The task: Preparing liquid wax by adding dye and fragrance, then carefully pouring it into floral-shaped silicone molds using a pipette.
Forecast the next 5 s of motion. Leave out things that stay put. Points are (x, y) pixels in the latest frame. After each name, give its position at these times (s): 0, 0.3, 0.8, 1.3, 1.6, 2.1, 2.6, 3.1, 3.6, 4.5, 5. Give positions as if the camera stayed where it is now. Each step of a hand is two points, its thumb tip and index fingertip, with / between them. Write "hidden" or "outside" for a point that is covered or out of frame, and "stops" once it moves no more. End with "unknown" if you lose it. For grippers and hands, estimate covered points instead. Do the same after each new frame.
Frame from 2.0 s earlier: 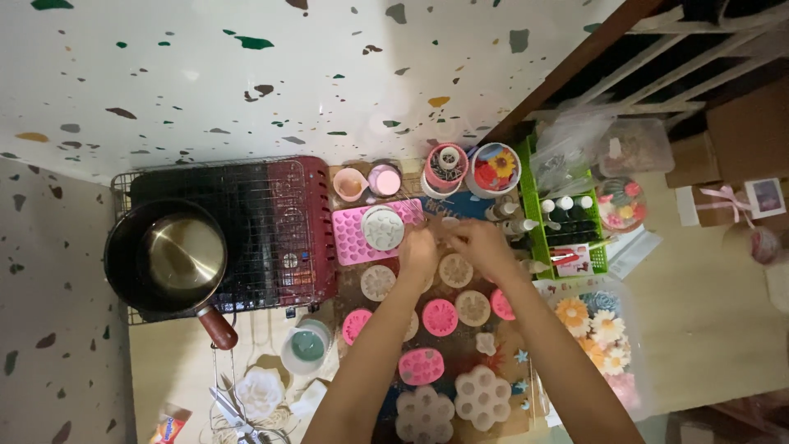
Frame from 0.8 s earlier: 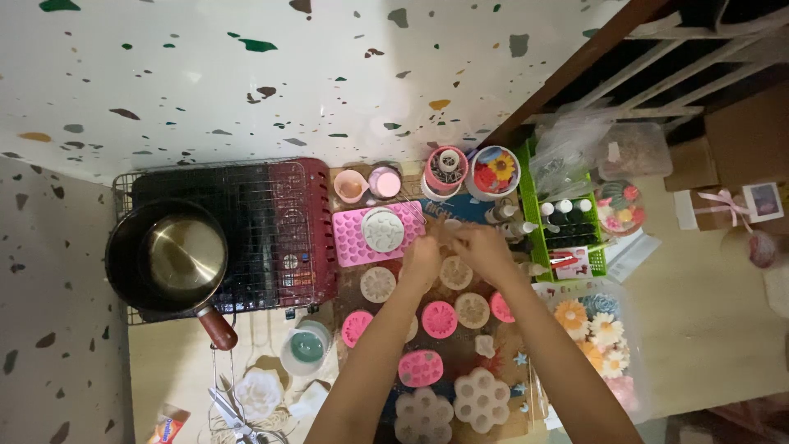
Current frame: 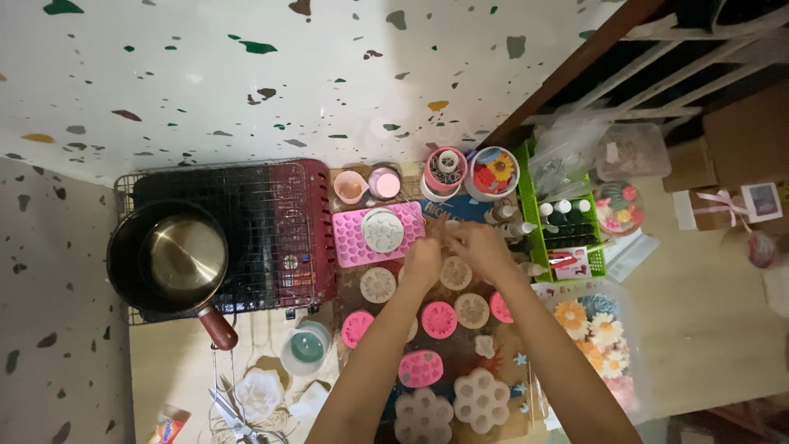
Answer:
thin metal stirring spoon: hidden hidden hidden hidden hidden (469, 249) (445, 276) (298, 357) (303, 351) (292, 361) (288, 336)
left hand: (446, 248)/(442, 211) (443, 252)/(441, 215) (448, 251)/(444, 213) (447, 251)/(444, 211) (446, 249)/(444, 212) (444, 264)/(428, 215) (387, 387)/(381, 365) (314, 362)/(289, 335) (322, 361)/(299, 329) (314, 367)/(296, 337) (338, 395)/(330, 371)
right hand: (449, 239)/(451, 233) (451, 240)/(450, 233) (449, 242)/(447, 235) (451, 241)/(451, 233) (452, 238)/(450, 230) (476, 256)/(475, 247) (477, 271)/(474, 260) (315, 357)/(311, 341) (319, 342)/(319, 332) (303, 353)/(309, 345) (303, 337)/(299, 323)

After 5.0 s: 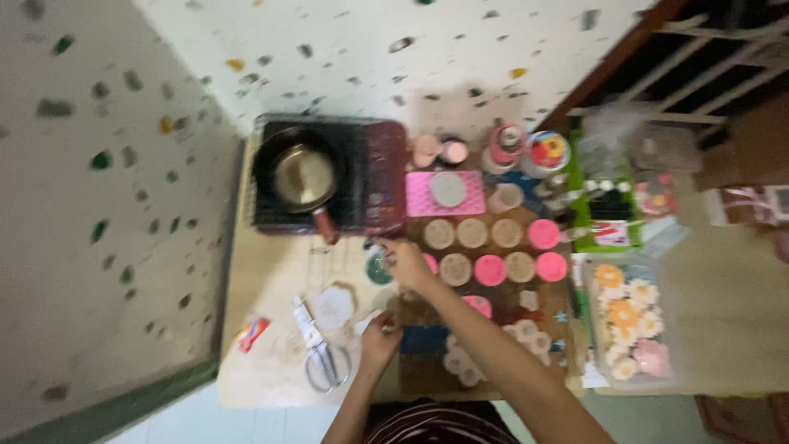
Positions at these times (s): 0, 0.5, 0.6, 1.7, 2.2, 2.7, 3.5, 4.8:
small dark dye bottle: hidden hidden hidden hidden (456, 327) (428, 328) (377, 270) (390, 268)
black dye bottle cap: hidden hidden hidden hidden (474, 321) (446, 322) (484, 294) (470, 291)
left hand: (397, 332)/(391, 313) (412, 319)/(409, 314) (412, 318)/(410, 316) (528, 319)/(511, 273) (444, 330)/(447, 322) (431, 340)/(427, 321) (383, 270)/(372, 266) (383, 264)/(381, 270)
right hand: (382, 261)/(378, 250) (609, 215)/(608, 220) (620, 211)/(621, 218) (560, 281)/(553, 279) (475, 331)/(471, 312) (449, 320)/(448, 319) (481, 299)/(482, 287) (473, 298)/(474, 283)

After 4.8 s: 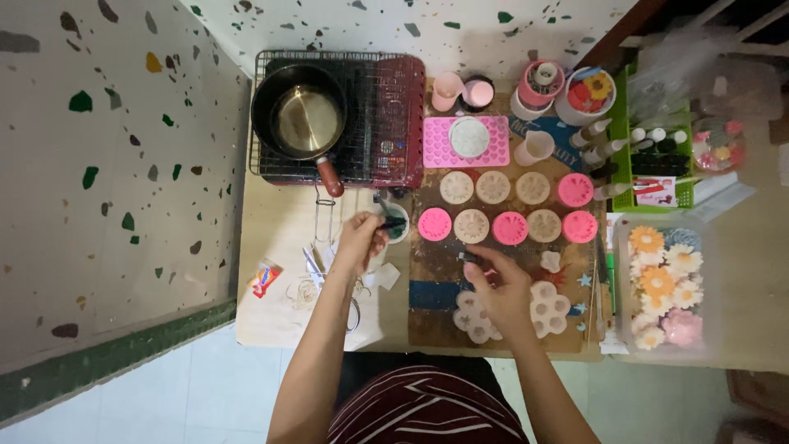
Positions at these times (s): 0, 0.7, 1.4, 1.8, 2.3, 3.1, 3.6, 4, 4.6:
thin metal stirring spoon: (383, 207) (383, 207) (383, 207) (383, 207) (383, 207) (390, 207) (399, 203) (407, 212) (399, 212)
small dark dye bottle: (391, 223) (467, 254) (614, 184) (678, 153) hidden hidden hidden hidden hidden
black dye bottle cap: (470, 257) (485, 255) (622, 180) (681, 148) hidden hidden hidden hidden hidden
left hand: (384, 219)/(381, 225) (459, 244)/(458, 248) (603, 246)/(589, 205) (462, 285)/(460, 274) (401, 270)/(407, 276) (402, 242)/(377, 207) (403, 248)/(383, 207) (404, 244)/(390, 198) (400, 240)/(390, 201)
right hand: (472, 264)/(476, 249) (489, 264)/(499, 249) (694, 182)/(694, 183) (662, 151)/(676, 147) (553, 174)/(565, 171) (388, 207)/(390, 193) (404, 202)/(412, 190) (412, 216)/(414, 211) (401, 215)/(404, 210)

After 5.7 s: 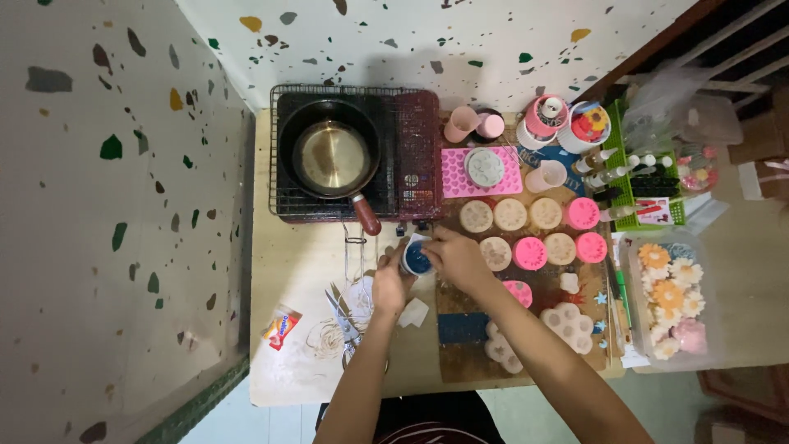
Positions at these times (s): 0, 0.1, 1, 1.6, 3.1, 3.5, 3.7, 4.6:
thin metal stirring spoon: (424, 250) (422, 254) (442, 250) stops
clear plastic pipette: hidden hidden hidden hidden (588, 259) (602, 238) (624, 192) (592, 156)
left hand: (413, 277)/(405, 238) (413, 277)/(405, 239) (424, 285)/(428, 285) (582, 347)/(568, 325) (566, 240)/(564, 238) (563, 228)/(564, 228) (538, 230)/(533, 214) (479, 263)/(481, 254)
right hand: (424, 255)/(424, 248) (423, 267)/(427, 263) (490, 260)/(495, 257) (586, 352)/(573, 339) (615, 280)/(605, 269) (644, 246)/(632, 236) (675, 186)/(666, 193) (600, 150)/(604, 150)

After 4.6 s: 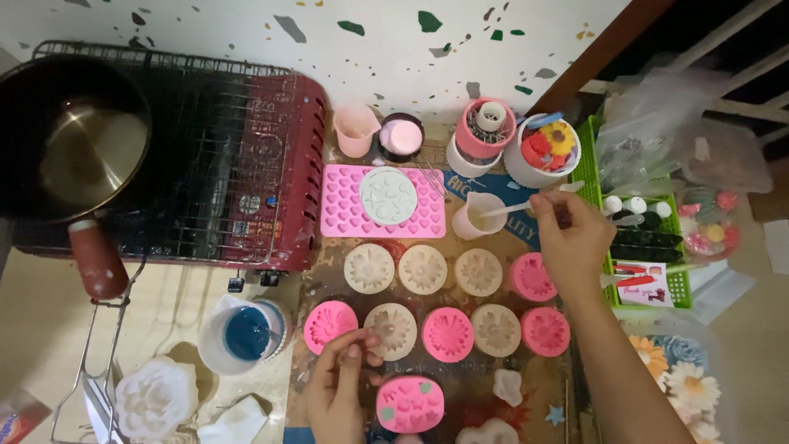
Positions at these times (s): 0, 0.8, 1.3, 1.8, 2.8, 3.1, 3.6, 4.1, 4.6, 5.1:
clear plastic pipette: (528, 205) (497, 231) (426, 264) (423, 267) (415, 264) (415, 263) (507, 238) (512, 216) (510, 216) (540, 239)
left hand: (354, 348)/(364, 332) (344, 369)/(353, 353) (341, 386)/(351, 370) (341, 386)/(351, 371) (344, 387)/(353, 372) (343, 386)/(353, 372) (344, 387)/(353, 371) (345, 394)/(354, 376) (348, 391)/(358, 374) (349, 393)/(360, 377)
right hand: (537, 197)/(544, 198) (550, 227)/(544, 226) (447, 263)/(447, 257) (438, 265)/(446, 266) (425, 263)/(433, 266) (426, 264)/(434, 267) (551, 252)/(550, 261) (530, 215)/(536, 216) (523, 213)/(531, 213) (596, 243)/(592, 240)

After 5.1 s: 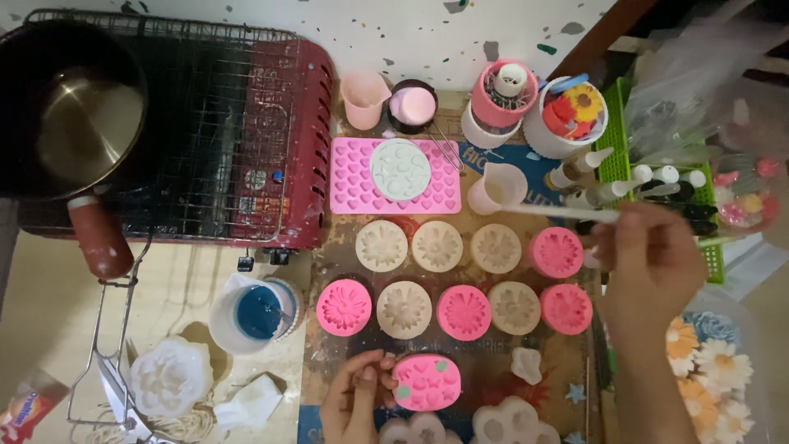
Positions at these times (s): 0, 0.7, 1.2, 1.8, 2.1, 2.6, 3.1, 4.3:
clear plastic pipette: (570, 212) (501, 245) (495, 249) (493, 248) (492, 247) (482, 255) (476, 260) (537, 183)
right hand: (633, 215)/(627, 212) (522, 246)/(522, 238) (516, 249)/(520, 250) (512, 248)/(520, 249) (511, 246)/(518, 248) (494, 263)/(507, 265) (487, 270)/(502, 267) (554, 178)/(567, 184)

